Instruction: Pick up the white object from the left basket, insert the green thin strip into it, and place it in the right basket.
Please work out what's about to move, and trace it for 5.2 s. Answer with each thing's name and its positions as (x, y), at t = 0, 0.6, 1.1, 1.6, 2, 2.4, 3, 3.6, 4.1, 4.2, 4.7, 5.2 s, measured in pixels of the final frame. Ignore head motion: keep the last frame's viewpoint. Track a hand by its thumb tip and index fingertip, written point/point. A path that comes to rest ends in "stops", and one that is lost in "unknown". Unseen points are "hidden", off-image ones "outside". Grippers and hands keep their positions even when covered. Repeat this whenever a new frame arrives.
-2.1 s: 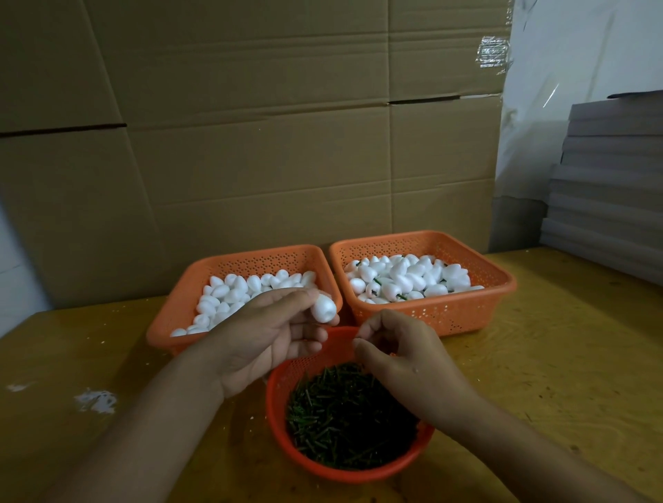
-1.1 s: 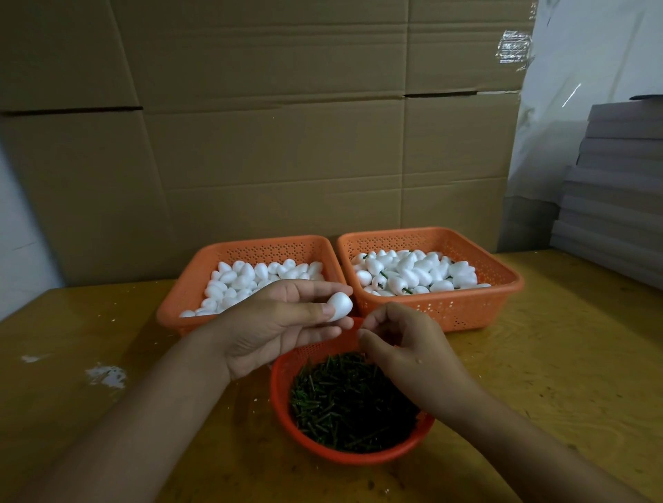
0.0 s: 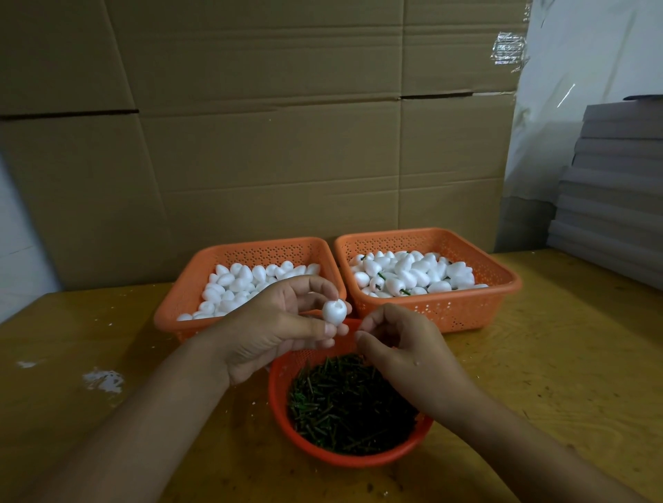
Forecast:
white foam egg-shaped bud: (335, 311) (335, 300) (335, 299) (342, 305) (342, 305) (344, 306) (345, 307) (345, 308) (346, 309) (346, 310) (345, 302) (358, 291)
thin green stem: hidden (363, 341) (369, 300) (363, 306) (363, 306) (364, 307) (365, 309) stops
left hand: (338, 335)/(340, 302) (342, 311)/(347, 288) (337, 309)/(347, 292) (349, 315)/(355, 296) (352, 314)/(356, 295) (351, 317)/(357, 294) (353, 319)/(358, 296) (352, 320)/(360, 298) (353, 322)/(362, 300) (353, 322)/(362, 300) (353, 312)/(359, 293) (351, 299)/(354, 277)
right hand: (356, 334)/(360, 337) (361, 322)/(361, 328) (377, 305)/(372, 301) (371, 307)/(362, 312) (371, 307)/(363, 313) (371, 305)/(362, 319) (369, 305)/(361, 326) (366, 307)/(359, 328) (365, 306)/(358, 329) (366, 306)/(359, 330) (365, 307)/(355, 327) (354, 321)/(352, 325)

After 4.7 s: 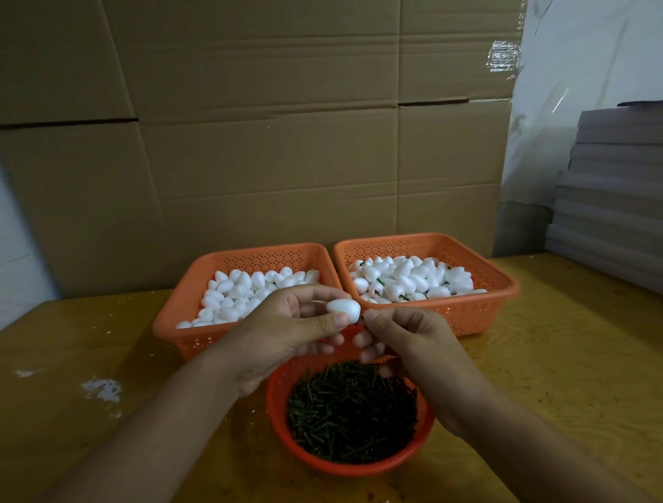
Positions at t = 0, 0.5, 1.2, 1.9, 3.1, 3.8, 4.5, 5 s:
white foam egg-shaped bud: (344, 310) (356, 299) (355, 307) (351, 308) (354, 271) (394, 252) stops
left hand: (352, 319)/(358, 300) (350, 306)/(353, 284) (355, 320)/(368, 296) (356, 317)/(363, 295) (359, 280)/(355, 267) (271, 311)/(266, 304) (254, 305)/(254, 303) (265, 256)/(265, 275)
right hand: (364, 313)/(354, 334) (353, 328)/(351, 332) (352, 335)/(345, 353) (349, 333)/(347, 351) (327, 380)/(321, 366) (327, 388)/(309, 376) stops

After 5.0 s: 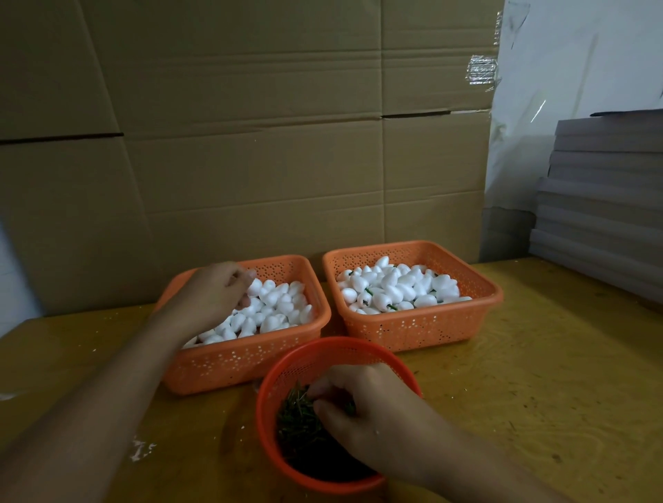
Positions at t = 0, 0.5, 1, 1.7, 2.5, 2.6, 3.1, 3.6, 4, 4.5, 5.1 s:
white foam egg-shaped bud: (254, 286) (302, 314) (314, 328) (319, 324) (322, 330) (321, 335) (317, 309) (320, 316) (315, 307) (324, 320) (330, 332)
left hand: (253, 270)/(253, 288) (300, 307)/(319, 301) (317, 351)/(323, 320) (325, 347)/(328, 315) (334, 351)/(335, 318) (332, 359)/(335, 325) (314, 287)/(339, 304) (325, 322)/(335, 304) (319, 307)/(335, 295) (329, 328)/(336, 313) (336, 343)/(335, 320)
right hand: (315, 399)/(298, 389) (317, 395)/(303, 387) (340, 384)/(335, 370) (330, 384)/(336, 388) (332, 371)/(329, 372) (333, 374)/(327, 374) (340, 361)/(329, 376) (342, 358)/(327, 364) (360, 347)/(340, 345) (355, 345)/(350, 327) (366, 320)/(357, 317)

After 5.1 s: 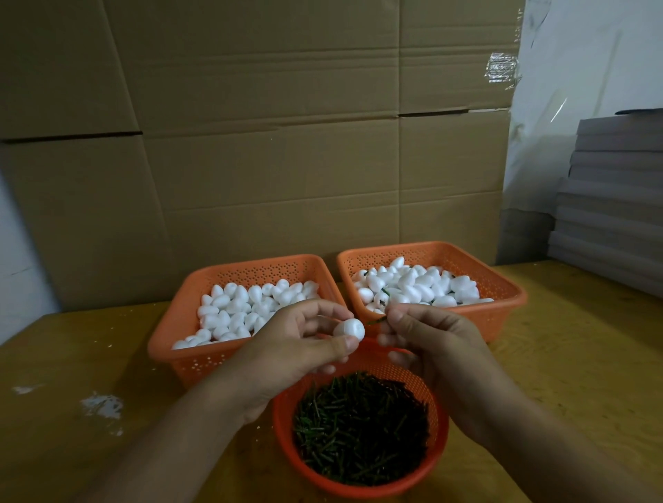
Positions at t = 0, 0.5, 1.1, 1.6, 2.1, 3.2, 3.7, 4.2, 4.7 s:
white foam egg-shaped bud: (350, 331) (348, 332) (351, 335) (352, 320) (364, 325) (362, 320) (361, 322) (357, 313) (477, 289)
thin green stem: (380, 320) (371, 326) (370, 333) (365, 335) hidden hidden hidden hidden (460, 289)
left hand: (357, 342)/(355, 319) (364, 347)/(359, 323) (369, 351)/(361, 327) (361, 340)/(356, 305) (366, 335)/(364, 305) (367, 333)/(367, 301) (367, 335)/(367, 310) (354, 317)/(362, 310) (366, 243)/(361, 236)
right hand: (388, 318)/(378, 315) (385, 324)/(375, 322) (375, 330)/(368, 344) (364, 339)/(359, 355) (355, 354)/(362, 362) (357, 344)/(359, 364) (357, 345)/(355, 366) (348, 370)/(344, 376) (360, 363)/(346, 368)

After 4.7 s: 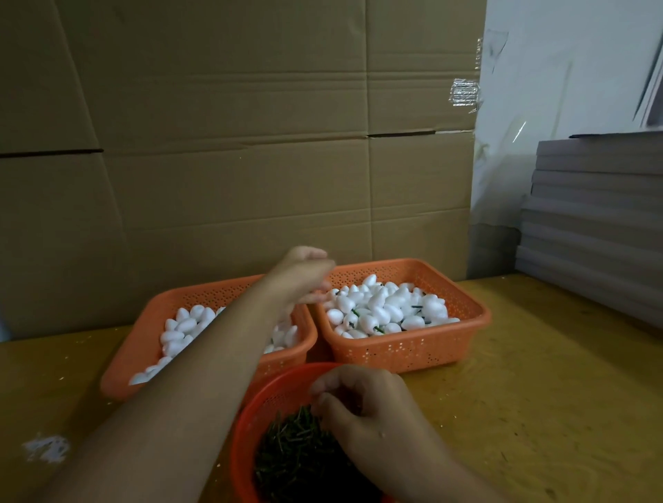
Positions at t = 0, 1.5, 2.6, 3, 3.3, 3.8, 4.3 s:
white foam egg-shaped bud: hidden (264, 335) (281, 338) (277, 334) (278, 338) (282, 338) (286, 339)
left hand: (334, 265)/(330, 257) (258, 334)/(274, 320) (291, 324)/(301, 324) (265, 310)/(293, 346) (272, 309)/(300, 345) (289, 341)/(301, 328) (295, 350)/(306, 318)
right hand: (322, 395)/(306, 402) (324, 396)/(308, 403) (326, 400)/(309, 400) (306, 443)/(300, 418) (308, 451)/(294, 426) (321, 411)/(330, 426) (330, 415)/(334, 423)

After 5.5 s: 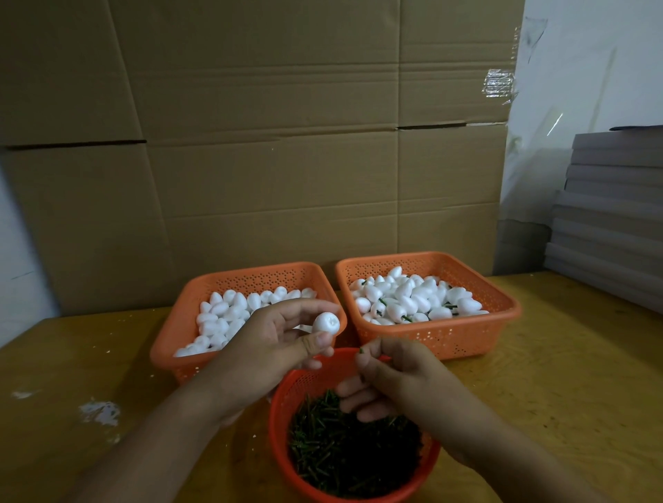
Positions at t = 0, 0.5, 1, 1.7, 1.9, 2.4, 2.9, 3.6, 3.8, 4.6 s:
white foam egg-shaped bud: (326, 325) (332, 332) (334, 337) (340, 342) (343, 332) (348, 333) (347, 335) (347, 334) (349, 332) (328, 301)
thin green stem: (360, 352) (364, 335) (360, 334) (358, 340) (353, 350) hidden hidden hidden hidden hidden
left hand: (334, 335)/(342, 310) (342, 351)/(338, 321) (350, 355)/(347, 324) (356, 359)/(354, 323) (353, 353)/(352, 307) (360, 348)/(357, 317) (351, 336)/(356, 320) (354, 345)/(355, 314) (353, 345)/(354, 312) (333, 306)/(336, 289)
right hand: (353, 356)/(351, 369) (375, 336)/(364, 333) (374, 333)/(361, 332) (359, 342)/(351, 352) (347, 355)/(341, 363) (339, 362)/(341, 374) (342, 363)/(335, 378) (341, 361)/(344, 375) (344, 360)/(342, 374) (345, 351)/(341, 373)

